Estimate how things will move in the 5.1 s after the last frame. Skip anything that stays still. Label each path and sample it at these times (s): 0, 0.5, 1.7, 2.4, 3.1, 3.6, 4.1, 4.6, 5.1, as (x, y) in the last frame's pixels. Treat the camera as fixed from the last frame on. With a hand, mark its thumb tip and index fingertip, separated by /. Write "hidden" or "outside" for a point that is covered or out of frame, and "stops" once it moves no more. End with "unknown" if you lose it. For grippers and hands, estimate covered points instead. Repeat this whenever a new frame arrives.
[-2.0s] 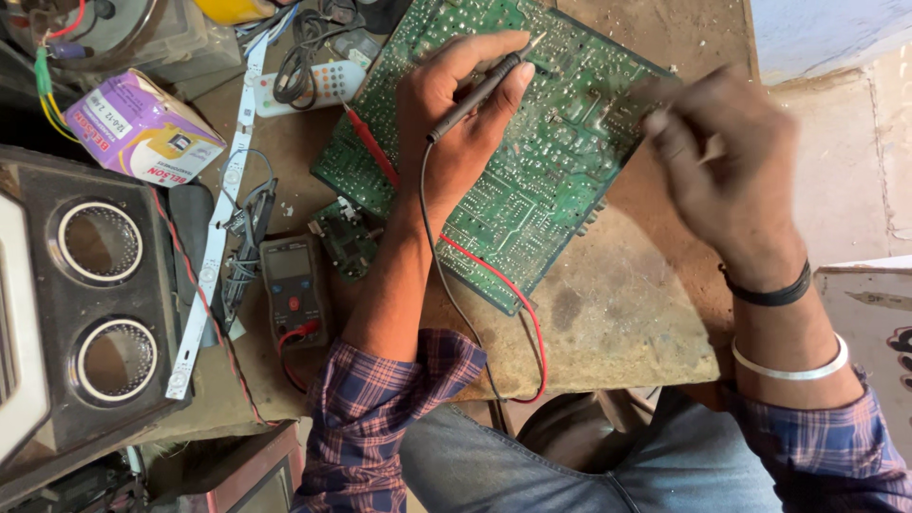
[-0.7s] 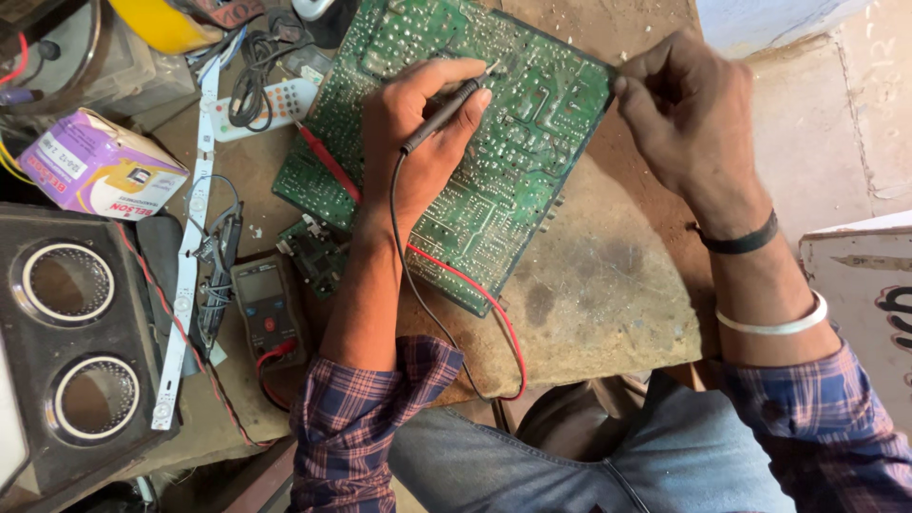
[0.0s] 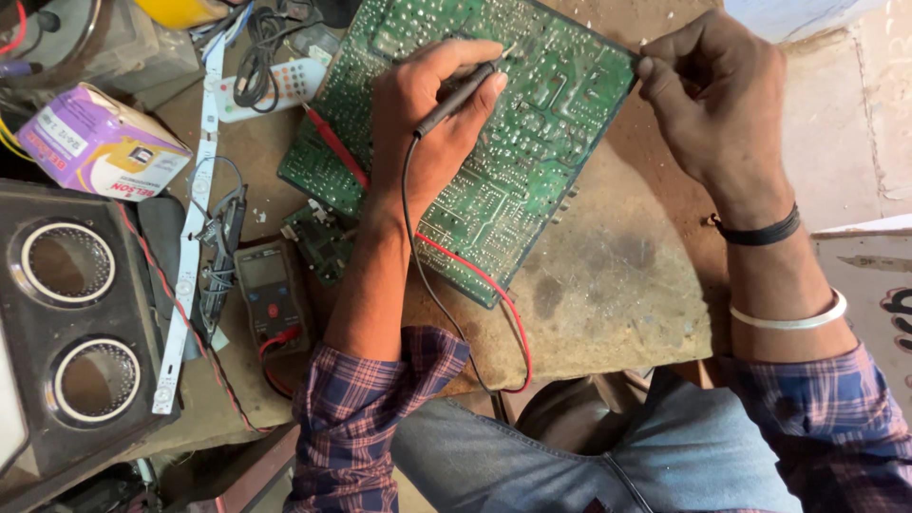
green circuit board: (460, 130) (456, 129) (465, 127) (459, 135) (466, 140) (465, 139) (467, 129) (456, 150) (448, 149)
black multimeter probe: (457, 97) (453, 96) (453, 96) (454, 101) (451, 101) (450, 101) (405, 77) (371, 84) (383, 89)
left hand: (502, 75)/(493, 51) (501, 73)/(492, 49) (502, 72)/(494, 47) (499, 75)/(492, 52) (502, 78)/(494, 53) (501, 75)/(493, 51) (449, 38)/(430, 18) (412, 48)/(392, 32) (424, 61)/(407, 33)
right hand: (646, 63)/(648, 75) (646, 66)/(649, 83) (684, 36)/(700, 25) (622, 120)/(632, 125) (618, 157)/(627, 159) (655, 97)/(666, 101) (676, 64)/(688, 62) (633, 161)/(632, 161) (591, 86)/(592, 80)

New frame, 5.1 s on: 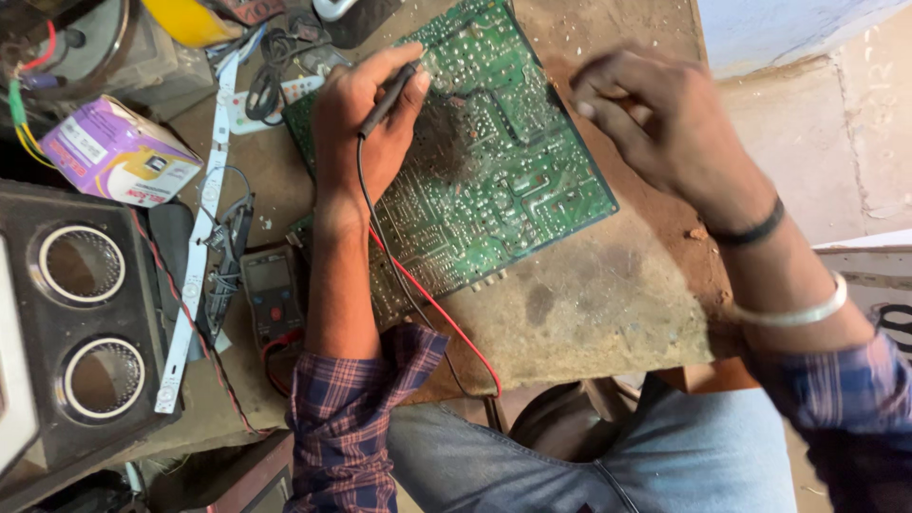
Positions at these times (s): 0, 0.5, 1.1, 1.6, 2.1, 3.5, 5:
black multimeter probe: (389, 98) (388, 93) (379, 94) (381, 97) (379, 104) (393, 138) (400, 137)
left hand: (428, 73)/(413, 47) (423, 73)/(408, 45) (413, 68)/(401, 53) (418, 72)/(404, 54) (412, 73)/(402, 54) (455, 116)/(448, 105) (458, 106)/(452, 92)
right hand: (587, 98)/(588, 93) (563, 73)/(560, 73) (589, 133)/(579, 132) (570, 103)/(572, 107) (492, 18)/(503, 41) (469, 90)/(482, 76) (468, 93)/(490, 86)

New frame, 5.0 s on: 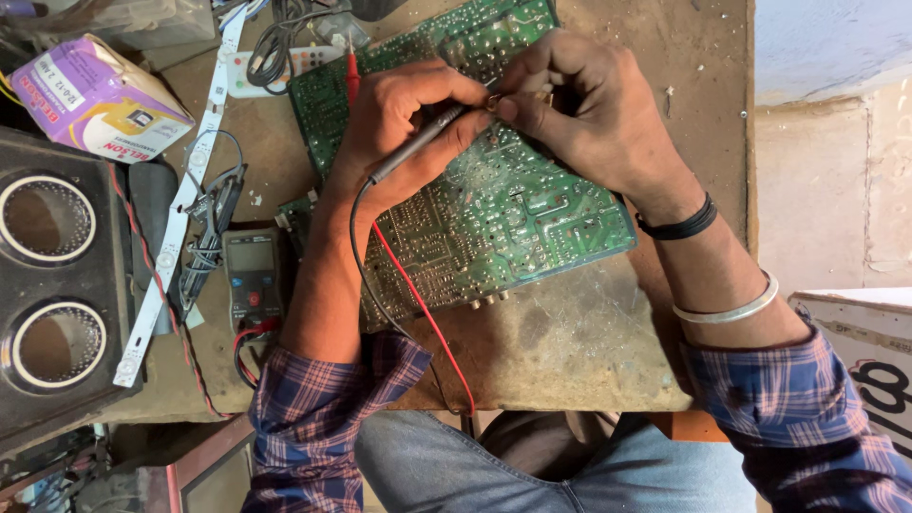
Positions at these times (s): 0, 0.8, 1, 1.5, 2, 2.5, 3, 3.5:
small amber electronic component: (493, 103) (488, 105) (487, 109) (496, 96) (487, 100) (494, 102) (489, 93) (502, 79)
left hand: (487, 119)/(482, 103) (472, 114)/(474, 97) (471, 113)/(476, 103) (477, 110)/(481, 103) (484, 115)/(474, 92) (486, 122)/(477, 83) (477, 102)/(465, 89) (473, 95)/(462, 82)
right hand: (500, 109)/(525, 106) (500, 105)/(517, 101) (498, 110)/(513, 104) (470, 68)/(487, 74) (493, 89)/(506, 86) (503, 87)/(517, 91) (503, 98)/(504, 89) (497, 90)/(509, 81)

